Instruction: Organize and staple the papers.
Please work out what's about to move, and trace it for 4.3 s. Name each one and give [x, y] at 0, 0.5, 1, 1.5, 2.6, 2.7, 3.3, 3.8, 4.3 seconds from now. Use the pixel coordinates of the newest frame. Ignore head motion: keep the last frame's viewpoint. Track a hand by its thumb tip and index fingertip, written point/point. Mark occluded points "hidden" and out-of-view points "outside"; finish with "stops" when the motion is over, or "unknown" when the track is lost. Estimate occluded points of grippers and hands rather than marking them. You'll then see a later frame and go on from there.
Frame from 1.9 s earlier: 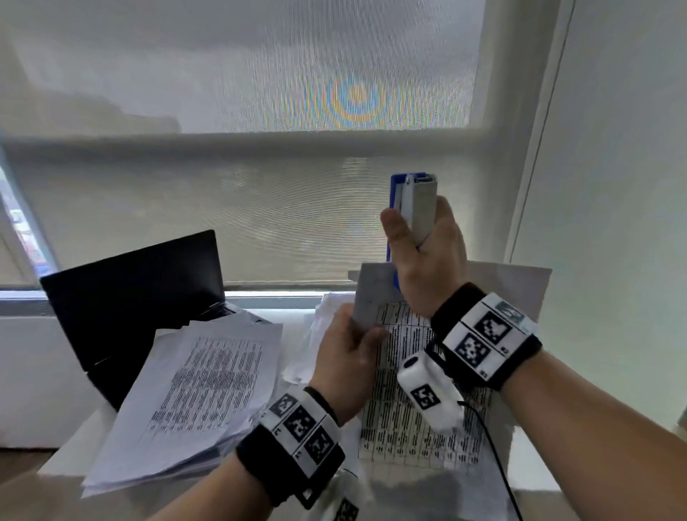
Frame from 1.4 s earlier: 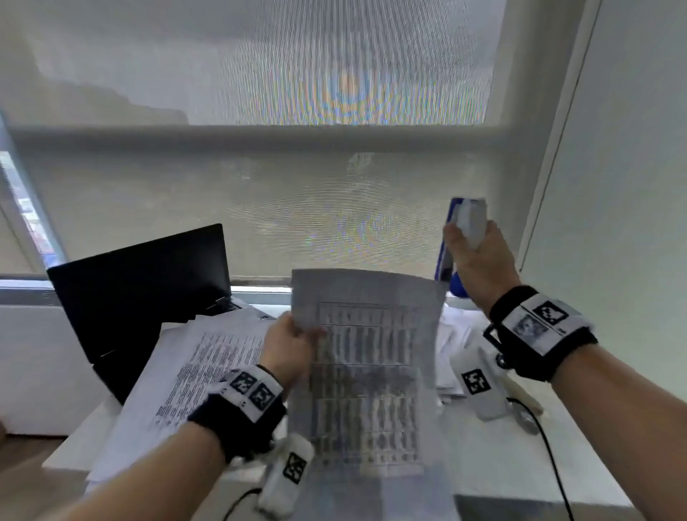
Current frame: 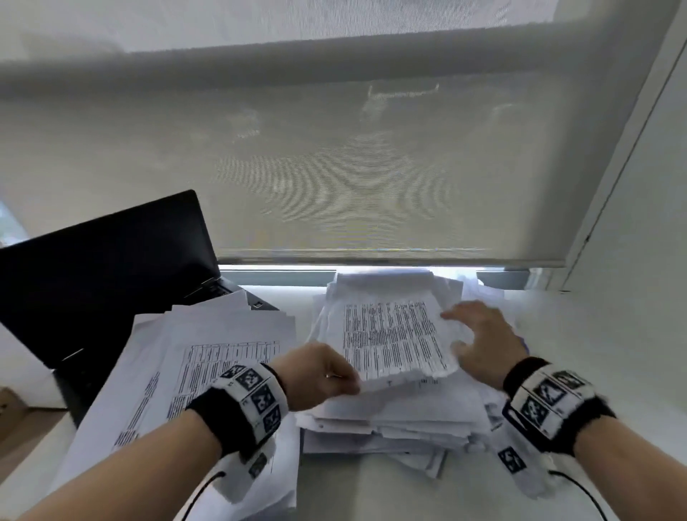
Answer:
brown-grey stapler: [580, 408] [580, 408] [580, 408] [580, 408] [454, 434] [428, 431] [369, 373] [383, 393] [423, 381]
set of printed table sheets: [220, 392] [218, 404] [190, 381] [181, 393] stops
set of printed sheets marked I.T: [392, 336] [374, 386] [374, 400] [407, 501] outside outside [401, 514] stops
left hand: [358, 387]/[360, 389] outside/[314, 442] [247, 474]/[243, 415] outside/[386, 445] outside/[366, 403] outside/[361, 403] [380, 517]/[359, 400] outside/[361, 402] outside/[364, 404]
right hand: [452, 343]/[437, 313] [433, 426]/[421, 420] [444, 430]/[434, 427] [512, 497]/outside [450, 457]/[449, 425] [415, 445]/[425, 401] [354, 368]/[371, 360] [366, 390]/[379, 375] [400, 371]/[414, 350]

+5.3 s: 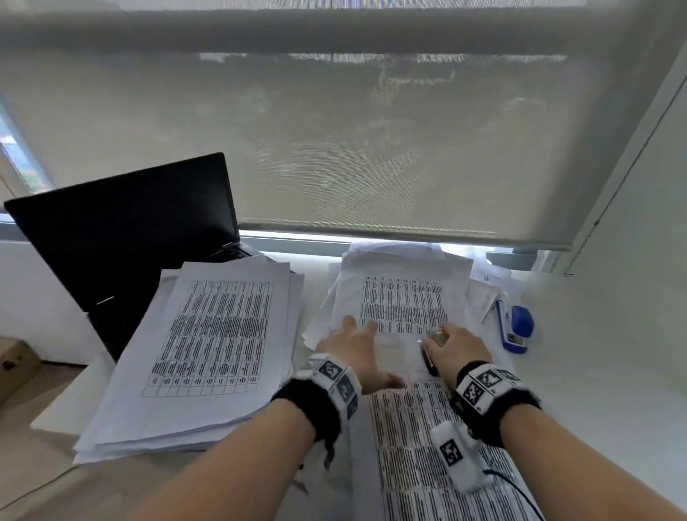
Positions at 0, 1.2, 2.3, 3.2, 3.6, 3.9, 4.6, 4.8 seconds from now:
brown-grey stapler: [435, 348] [452, 344] [478, 361] [476, 346] hidden hidden hidden hidden
set of printed sheets marked I.T: [429, 446] [435, 442] [448, 443] [448, 441] [444, 436] stops
left hand: [408, 389]/[378, 327] [401, 385]/[374, 364] [417, 396]/[386, 330] [416, 398]/[380, 352] [415, 398]/[383, 357] stops
right hand: [425, 336]/[437, 338] [452, 321]/[459, 327] [467, 351]/[478, 354] [470, 328]/[461, 318] [448, 335]/[448, 338] [442, 334]/[442, 336] [434, 336]/[430, 336] [433, 331]/[431, 333]

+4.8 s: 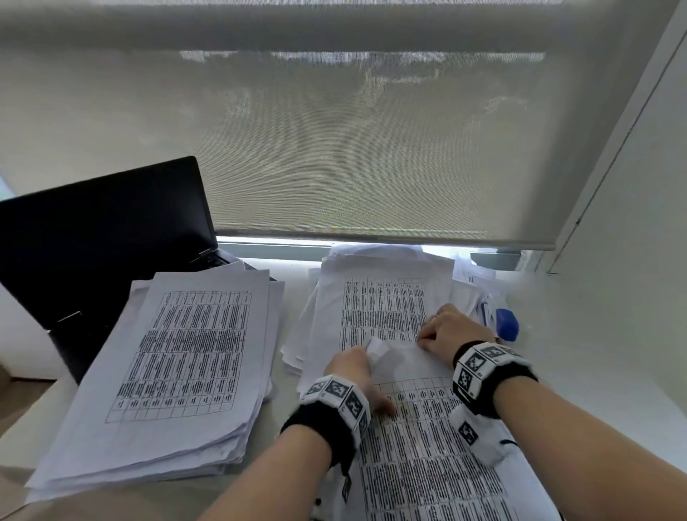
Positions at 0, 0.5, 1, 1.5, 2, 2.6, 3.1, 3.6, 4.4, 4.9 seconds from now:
blue and white stapler: [502, 322] [502, 322] [502, 322] [502, 322] [502, 322] [502, 322] [502, 322] [502, 322] [495, 326] [589, 337]
brown-grey stapler: hidden hidden outside hidden hidden hidden hidden [651, 470] [635, 386] [635, 386]
set of printed sheets marked I.T: [427, 451] [427, 450] [426, 485] [418, 486] [422, 502] [425, 499] [423, 504] outside [404, 415] [413, 431]
left hand: [398, 412]/[369, 365] [400, 412]/[367, 363] [397, 407]/[369, 329] [376, 405]/[379, 335] [397, 425]/[383, 381] [398, 425]/[376, 385] [399, 424]/[380, 386] [405, 429]/[382, 391] [364, 358]/[344, 350] [389, 370]/[348, 351]
right hand: [417, 338]/[415, 340] [443, 329]/[438, 332] [587, 497]/[581, 495] outside outside outside outside [646, 473]/[642, 451] [494, 315]/[504, 331] [575, 315]/[553, 322]

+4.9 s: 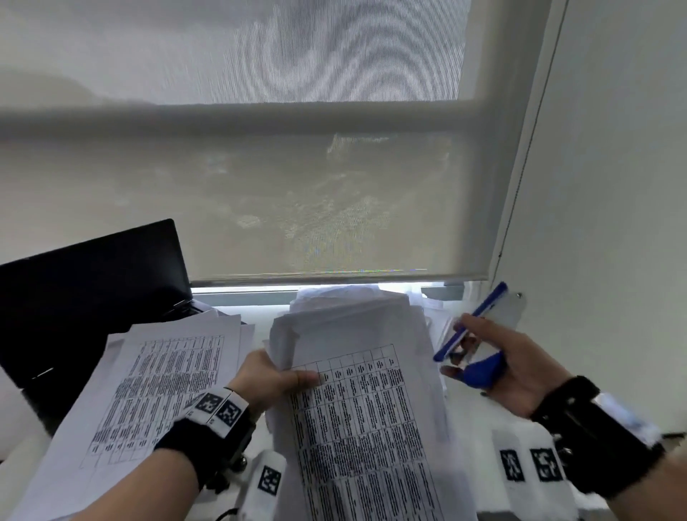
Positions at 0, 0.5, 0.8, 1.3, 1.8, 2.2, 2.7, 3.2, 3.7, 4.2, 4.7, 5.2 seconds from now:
blue and white stapler: [480, 338] [443, 317] [459, 330] [442, 342] [485, 350] [544, 366] [557, 366] [563, 363] [562, 364] [568, 383] [595, 342] [553, 204]
set of printed sheets marked I.T: [360, 435] [347, 358] [372, 347] [373, 355] [413, 359] [455, 364] [471, 367] [480, 373] [472, 370] [481, 375] [479, 380] [502, 417]
left hand: [333, 380]/[307, 375] [310, 290]/[280, 284] [343, 295]/[314, 284] [348, 315]/[322, 284] [364, 319]/[342, 316] [405, 326]/[386, 321] [405, 319]/[396, 316] [413, 275]/[401, 242] [412, 286]/[379, 273] [419, 304]/[404, 302] [422, 312]/[415, 304] [448, 330]/[442, 317]
right hand: [457, 320]/[451, 329] [419, 337]/[419, 337] [435, 347]/[434, 345] [426, 366]/[420, 327] [465, 373]/[458, 348] [518, 383]/[515, 356] [541, 384]/[527, 353] [544, 384]/[539, 352] [549, 389]/[534, 357] [549, 403]/[542, 379] [558, 343]/[568, 335] [534, 170]/[535, 181]

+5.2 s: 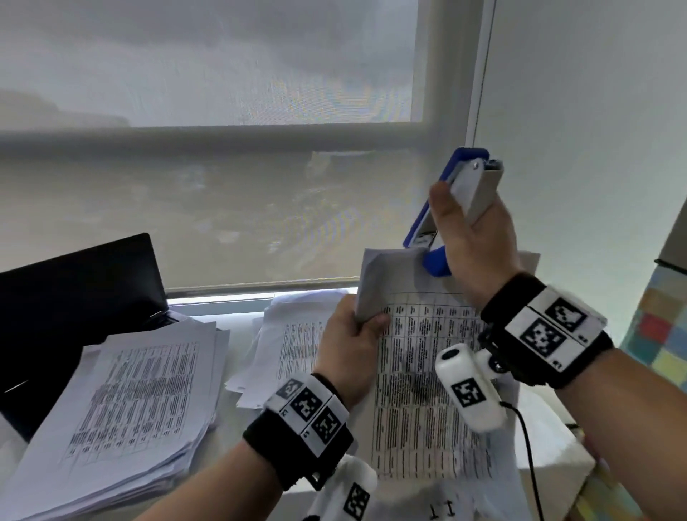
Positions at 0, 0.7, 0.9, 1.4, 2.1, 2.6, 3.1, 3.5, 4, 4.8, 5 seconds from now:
blue and white stapler: [454, 209] [390, 220] [395, 217] [461, 333] [393, 384] [440, 407] [444, 411] [426, 379] stops
brown-grey stapler: [464, 365] [464, 365] [464, 365] [464, 365] [464, 365] [464, 365] [464, 365] [466, 361] [469, 356] [418, 365] [390, 381]
set of printed sheets marked I.T: [435, 387] [422, 395] [392, 399] [156, 423] [141, 435] stops
set of printed sheets marked Task List: [298, 346] [298, 346] [298, 346] [298, 346] [298, 346] [302, 345] [323, 380] [330, 368] [330, 373] [316, 416] [338, 451]
left hand: [386, 315]/[383, 305] [359, 322]/[357, 315] [339, 333]/[341, 330] [122, 345]/[108, 352] [257, 398]/[260, 366] [289, 405]/[294, 407] [329, 442]/[334, 399] [340, 478]/[354, 407] [350, 487]/[355, 450] [342, 518]/[338, 515] [342, 467]/[335, 425]
right hand: [434, 184]/[439, 192] [358, 191]/[369, 221] [376, 187]/[379, 206] [429, 325]/[453, 330] [375, 385]/[383, 371] [420, 404]/[428, 398] [420, 382]/[436, 380] [431, 352]/[426, 330] [475, 368]/[479, 360] [426, 378]/[423, 361] [398, 392]/[396, 379]

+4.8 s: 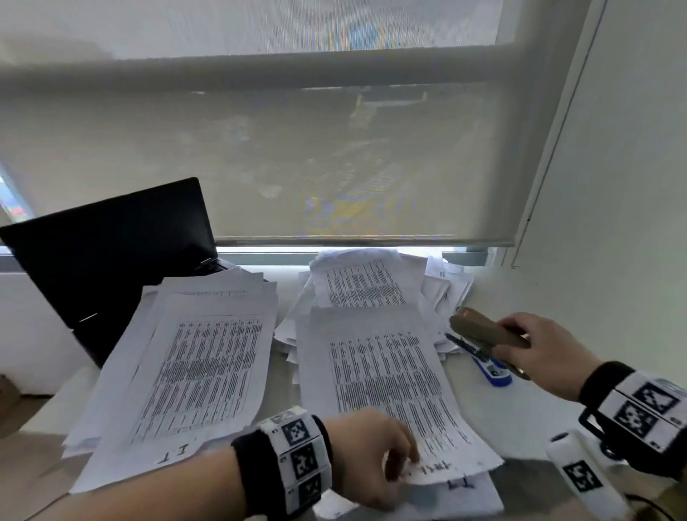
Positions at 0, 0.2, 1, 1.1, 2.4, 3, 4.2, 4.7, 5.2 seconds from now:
brown-grey stapler: [488, 338] [452, 351] [387, 355] [388, 356] [328, 339] [333, 347] [373, 334] [374, 337] [356, 323]
set of printed sheets marked Task List: [389, 392] [404, 428] [378, 409] [377, 408] [344, 378] [333, 383] [355, 389] [364, 389] [357, 389]
left hand: [396, 486]/[392, 484] [394, 434]/[387, 390] [329, 348]/[296, 322] [327, 346]/[311, 333] [326, 368]/[305, 362] stops
right hand: [494, 353]/[491, 334] [459, 364]/[458, 350] [389, 358]/[391, 349] [390, 359]/[391, 349] [322, 339]/[331, 338] [331, 348]/[336, 348] [364, 335]/[368, 323] [367, 338]/[376, 337] [356, 322]/[363, 332]

